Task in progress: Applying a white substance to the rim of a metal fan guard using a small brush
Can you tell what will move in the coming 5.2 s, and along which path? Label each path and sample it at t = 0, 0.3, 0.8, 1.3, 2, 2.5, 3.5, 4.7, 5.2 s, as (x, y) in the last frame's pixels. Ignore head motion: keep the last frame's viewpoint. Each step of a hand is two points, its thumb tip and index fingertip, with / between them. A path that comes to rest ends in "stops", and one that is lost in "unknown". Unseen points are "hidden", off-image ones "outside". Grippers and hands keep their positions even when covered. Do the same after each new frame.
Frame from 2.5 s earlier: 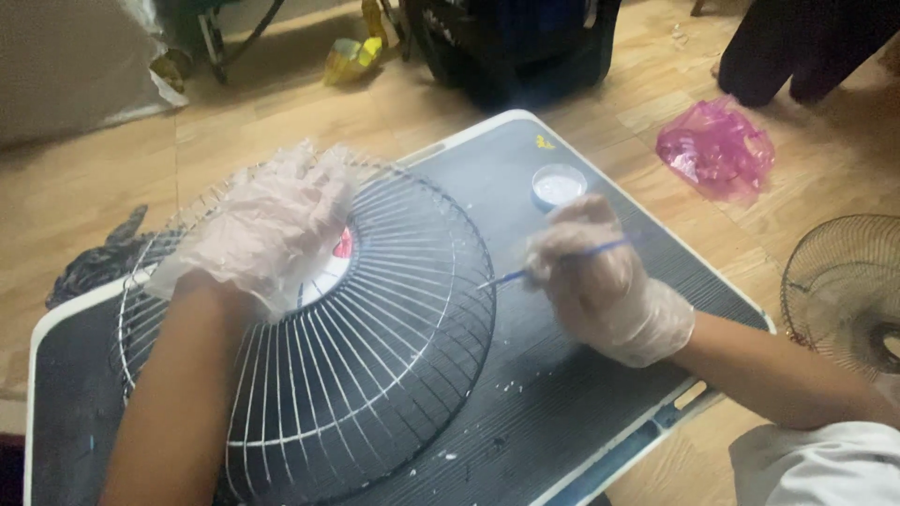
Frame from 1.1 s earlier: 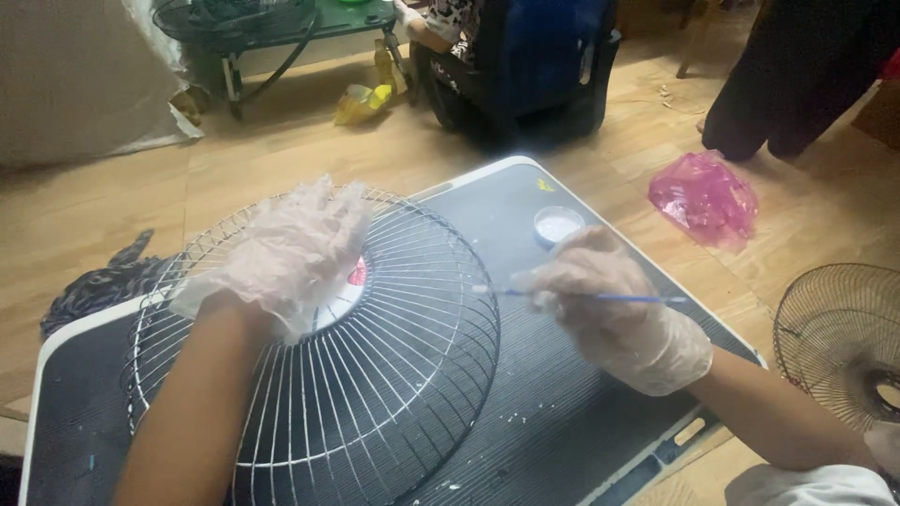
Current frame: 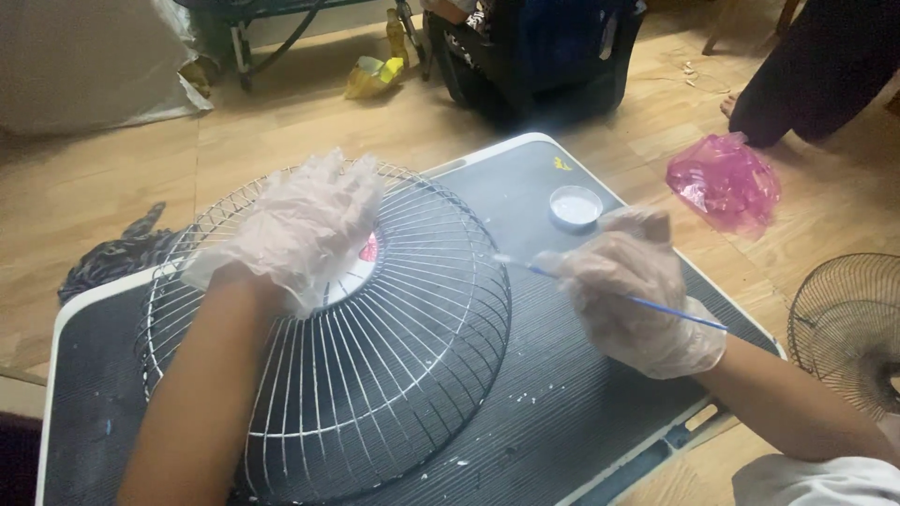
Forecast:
thin blue paintbrush: (607, 292) (597, 291) (583, 291) (595, 297) (585, 285) (596, 291) (591, 288) (607, 264) (610, 291)
left hand: (319, 273)/(376, 177) (322, 270)/(375, 177) (304, 286)/(378, 180) (319, 276)/(375, 177) (313, 280)/(377, 170) (321, 271)/(377, 175) (315, 282)/(378, 179) stops
right hand: (558, 285)/(545, 271) (555, 279)/(535, 265) (548, 287)/(529, 278) (556, 287)/(543, 280) (542, 273)/(532, 278) (538, 278)/(544, 275) (541, 290)/(537, 285) (566, 274)/(548, 266) (562, 286)/(550, 281)

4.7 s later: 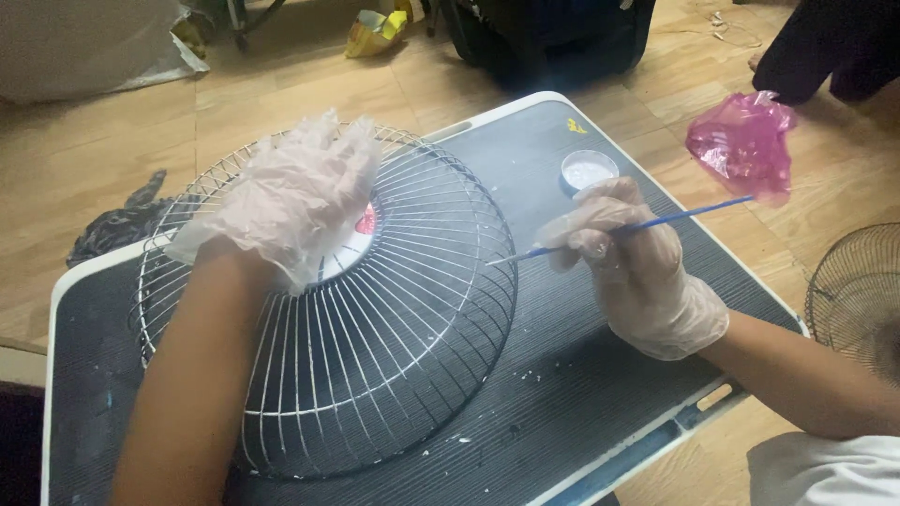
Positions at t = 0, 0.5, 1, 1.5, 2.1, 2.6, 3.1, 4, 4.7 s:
thin blue paintbrush: (619, 231) (621, 260) (671, 183) (677, 99) (664, 106) (672, 105) (678, 102) (673, 102) (687, 99)
left hand: (312, 251)/(372, 140) (309, 255)/(372, 139) (321, 236)/(370, 134) (350, 212)/(379, 135) (344, 214)/(377, 131) (339, 223)/(377, 135) (352, 211)/(377, 136) (359, 200)/(374, 134) (320, 234)/(374, 137)
right hand: (573, 241)/(554, 232) (568, 255)/(555, 249) (609, 182)/(596, 198) (654, 95)/(638, 119) (649, 107)/(645, 134) (649, 101)/(652, 139) (662, 94)/(660, 137) (661, 99)/(663, 139) (667, 92)/(664, 125)

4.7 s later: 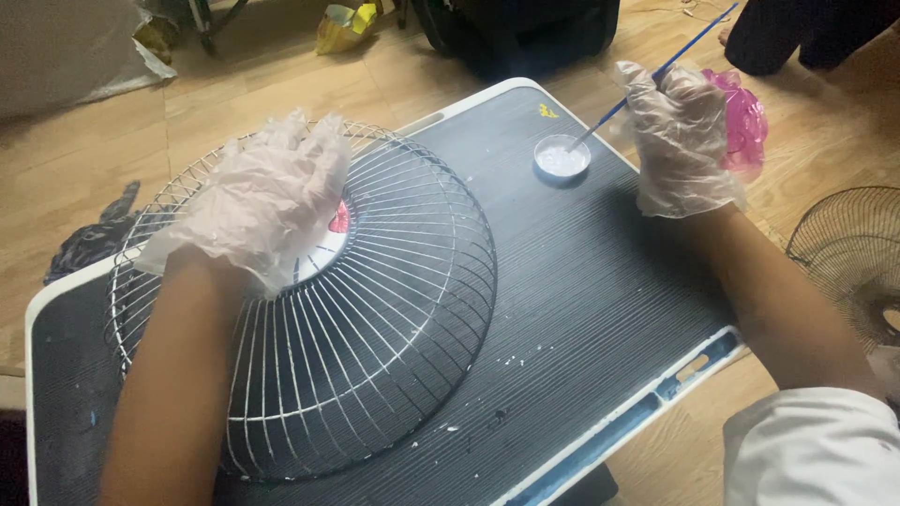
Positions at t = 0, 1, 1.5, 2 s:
thin blue paintbrush: (652, 77) (579, 162) (571, 171) (571, 175)
left hand: (295, 234)/(343, 132) (281, 254)/(339, 132) (286, 246)/(339, 135) (289, 242)/(340, 132)
right hand: (633, 71)/(632, 104) (552, 162)/(535, 173) (534, 201)/(517, 186) (541, 190)/(531, 192)

